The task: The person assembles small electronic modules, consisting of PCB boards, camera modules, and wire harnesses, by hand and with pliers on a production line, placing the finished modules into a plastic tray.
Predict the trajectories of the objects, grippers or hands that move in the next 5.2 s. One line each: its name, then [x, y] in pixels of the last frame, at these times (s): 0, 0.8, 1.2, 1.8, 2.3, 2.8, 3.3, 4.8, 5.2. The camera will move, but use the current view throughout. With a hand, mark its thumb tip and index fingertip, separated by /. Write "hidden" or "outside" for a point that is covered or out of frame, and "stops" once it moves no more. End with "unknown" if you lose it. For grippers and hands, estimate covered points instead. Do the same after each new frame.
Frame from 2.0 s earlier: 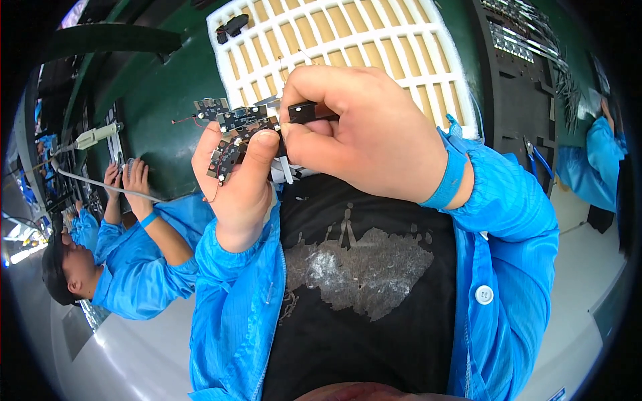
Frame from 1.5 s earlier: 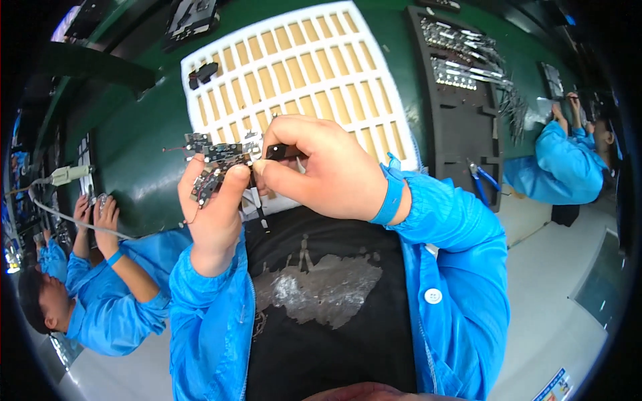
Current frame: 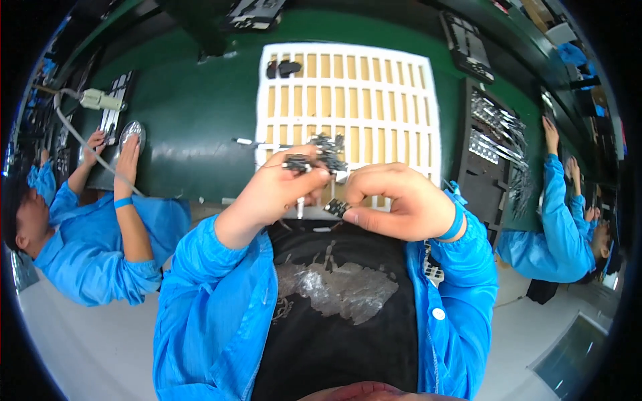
bunch of small circuit boards with flex cables: [315, 158] [227, 147] [253, 156] [305, 155] [312, 163] [301, 159] [297, 180] [252, 160] [225, 164]
small circuit board with flex cable: [337, 208] [469, 4] [377, 16] stops
left hand: [322, 166]/[320, 164] [233, 145]/[245, 146] [270, 159]/[280, 160] [314, 172]/[323, 160] [315, 182]/[328, 169] [289, 153]/[319, 153] [285, 181]/[327, 179] [252, 154]/[290, 179] [218, 158]/[262, 177]
right hand: [354, 216]/[362, 211] [473, 7]/[467, 7] [468, 38]/[463, 39] [334, 167]/[340, 161] [332, 161]/[333, 159] [351, 157]/[357, 148] [329, 195]/[328, 173] [301, 91]/[301, 76] [296, 75]/[302, 65]

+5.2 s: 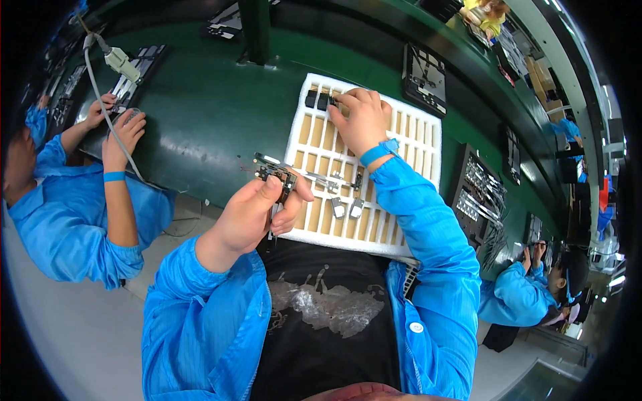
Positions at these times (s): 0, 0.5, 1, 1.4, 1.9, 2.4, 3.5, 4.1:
bunch of small circuit boards with flex cables: [276, 176] [289, 179] [329, 179] [346, 186] [348, 188] [344, 189] [339, 204] [337, 207]
small black wired module: [334, 102] [350, 105] [390, 197] [410, 225] [400, 228] [389, 229] [383, 230] [379, 234]
left hand: [274, 169]/[306, 198] [291, 175]/[319, 198] [330, 189]/[349, 204] [354, 200]/[365, 198] [355, 206]/[364, 204] [352, 203]/[356, 211] [355, 217]/[354, 216] [349, 224]/[347, 224]
right hand: [334, 108]/[341, 100] [352, 106]/[351, 101] [399, 180]/[380, 177] [394, 211]/[394, 207] [381, 217]/[380, 220] [371, 216]/[371, 214] [364, 223]/[371, 222] [366, 226]/[367, 222]

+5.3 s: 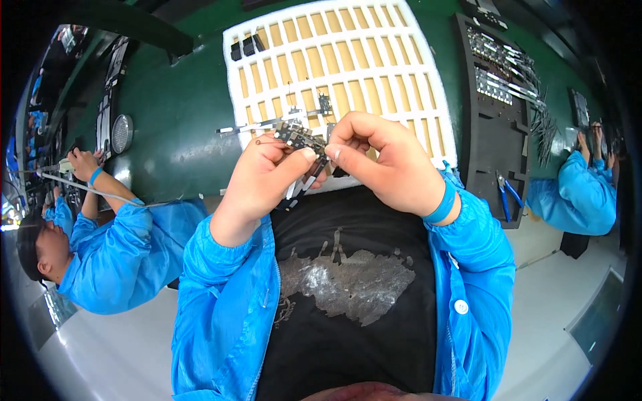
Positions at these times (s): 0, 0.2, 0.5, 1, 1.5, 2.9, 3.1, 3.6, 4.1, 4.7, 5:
bunch of small circuit boards with flex cables: [297, 137] [297, 137] [292, 134] [311, 145] [220, 128] [283, 105] [283, 115] [302, 117] [319, 97] [371, 88] [442, 173]
small circuit board with flex cable: [313, 147] [313, 147] [319, 143] [321, 135] [403, 57] outside stops
left hand: [313, 156]/[326, 153] [314, 156]/[326, 150] [311, 155]/[319, 140] [321, 164]/[329, 167] [220, 137]/[240, 151] [296, 119]/[306, 135] [279, 123]/[299, 136] [298, 127]/[309, 140] [335, 144]/[325, 131] [329, 147]/[318, 123] [344, 149]/[341, 132]
right hand: [331, 157]/[333, 156] [332, 163]/[336, 161] [340, 155]/[346, 154] [352, 146]/[358, 145] [420, 66]/[415, 75] [318, 116]/[317, 105] [314, 122]/[314, 115] [310, 114]/[310, 109] [326, 94]/[326, 94] [381, 82]/[380, 81] [457, 163]/[443, 151]

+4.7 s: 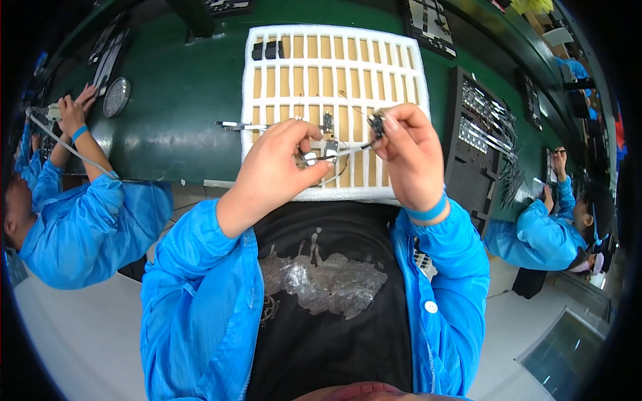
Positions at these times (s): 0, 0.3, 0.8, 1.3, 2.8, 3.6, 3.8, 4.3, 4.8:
bunch of small circuit boards with flex cables: [377, 124] [427, 207] [439, 195] [366, 164] [215, 129] [204, 136] [205, 141] [207, 147] [264, 169]
small black wired module: [281, 49] [281, 49] [281, 49] [281, 49] [274, 51] [283, 46] [285, 45] [318, 62] [345, 94]
left hand: [323, 166]/[317, 142] [335, 170]/[336, 155] [345, 153]/[340, 146] [355, 160]/[349, 159] [207, 129]/[223, 123] [200, 136]/[214, 130] [199, 140]/[214, 134] [200, 144]/[216, 140] [262, 166]/[273, 167]
right hand: [388, 121]/[386, 120] [441, 201]/[430, 190] [451, 195]/[445, 188] [381, 168]/[384, 160] [282, 50]/[297, 41] [291, 50]/[301, 52] [292, 45]/[301, 47] [335, 75]/[333, 70] [361, 105]/[353, 95]

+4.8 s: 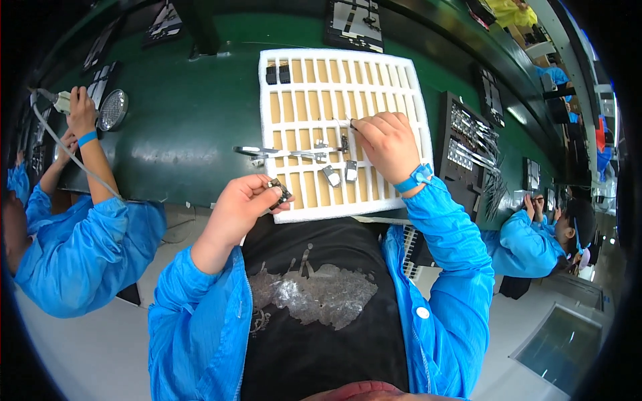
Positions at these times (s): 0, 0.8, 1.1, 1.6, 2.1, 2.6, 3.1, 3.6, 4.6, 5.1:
bunch of small circuit boards with flex cables: [278, 192] [308, 182] [325, 173] [327, 172] [329, 173] [327, 177] [324, 180] stops
small black wired module: [355, 124] [396, 175] [379, 179] [383, 190] [376, 194] [372, 193] [372, 193] stops
left hand: [277, 189]/[286, 191] [307, 182]/[313, 182] [328, 175]/[333, 166] [329, 177]/[334, 167] [335, 178]/[332, 167] [337, 183]/[331, 171] [335, 188]/[327, 173] [338, 191]/[329, 181] stops
right hand: [366, 133]/[360, 124] [379, 172]/[372, 167] [384, 181]/[371, 183] [370, 189]/[366, 189] [365, 193]/[364, 188] [362, 194]/[365, 188] [361, 194]/[363, 191] [358, 196]/[363, 194] stops

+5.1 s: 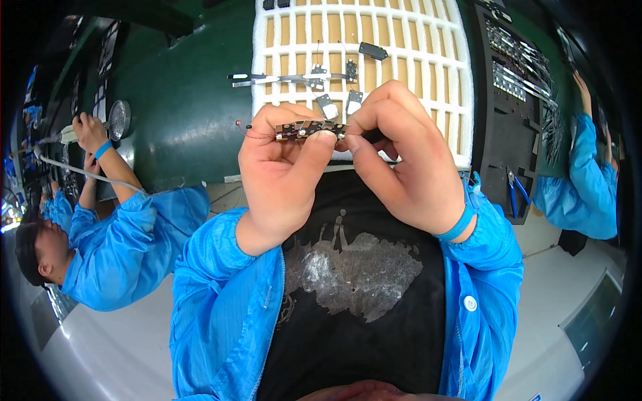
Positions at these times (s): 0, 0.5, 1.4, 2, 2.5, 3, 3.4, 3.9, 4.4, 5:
bunch of small circuit boards with flex cables: [308, 130] [303, 142] [299, 130] [309, 127] [246, 112] [236, 124] [252, 124] [262, 135] [287, 135] [309, 119]
small circuit board with flex cable: hidden hidden hidden [366, 148] hidden outside outside stops
small black wired module: [372, 135] [366, 140] hidden hidden outside hidden hidden hidden hidden hidden
small black wired module: [373, 51] [373, 51] [373, 51] [373, 51] [373, 51] [373, 51] [373, 51] [374, 49] [392, 49] [402, 118]
left hand: [327, 140]/[308, 126] [322, 146]/[304, 134] [320, 137]/[303, 132] [321, 137]/[316, 128] [253, 113]/[251, 113] [242, 124]/[242, 125] [252, 123]/[257, 125] [258, 132]/[266, 135] [286, 132]/[293, 134] [311, 123]/[318, 120]
right hand: [362, 142]/[360, 135] [351, 146]/[352, 139] [347, 152]/[357, 139] [362, 141]/[373, 136] outside outside outside [364, 53]/[374, 45] [370, 50]/[374, 49] [371, 113]/[367, 107]

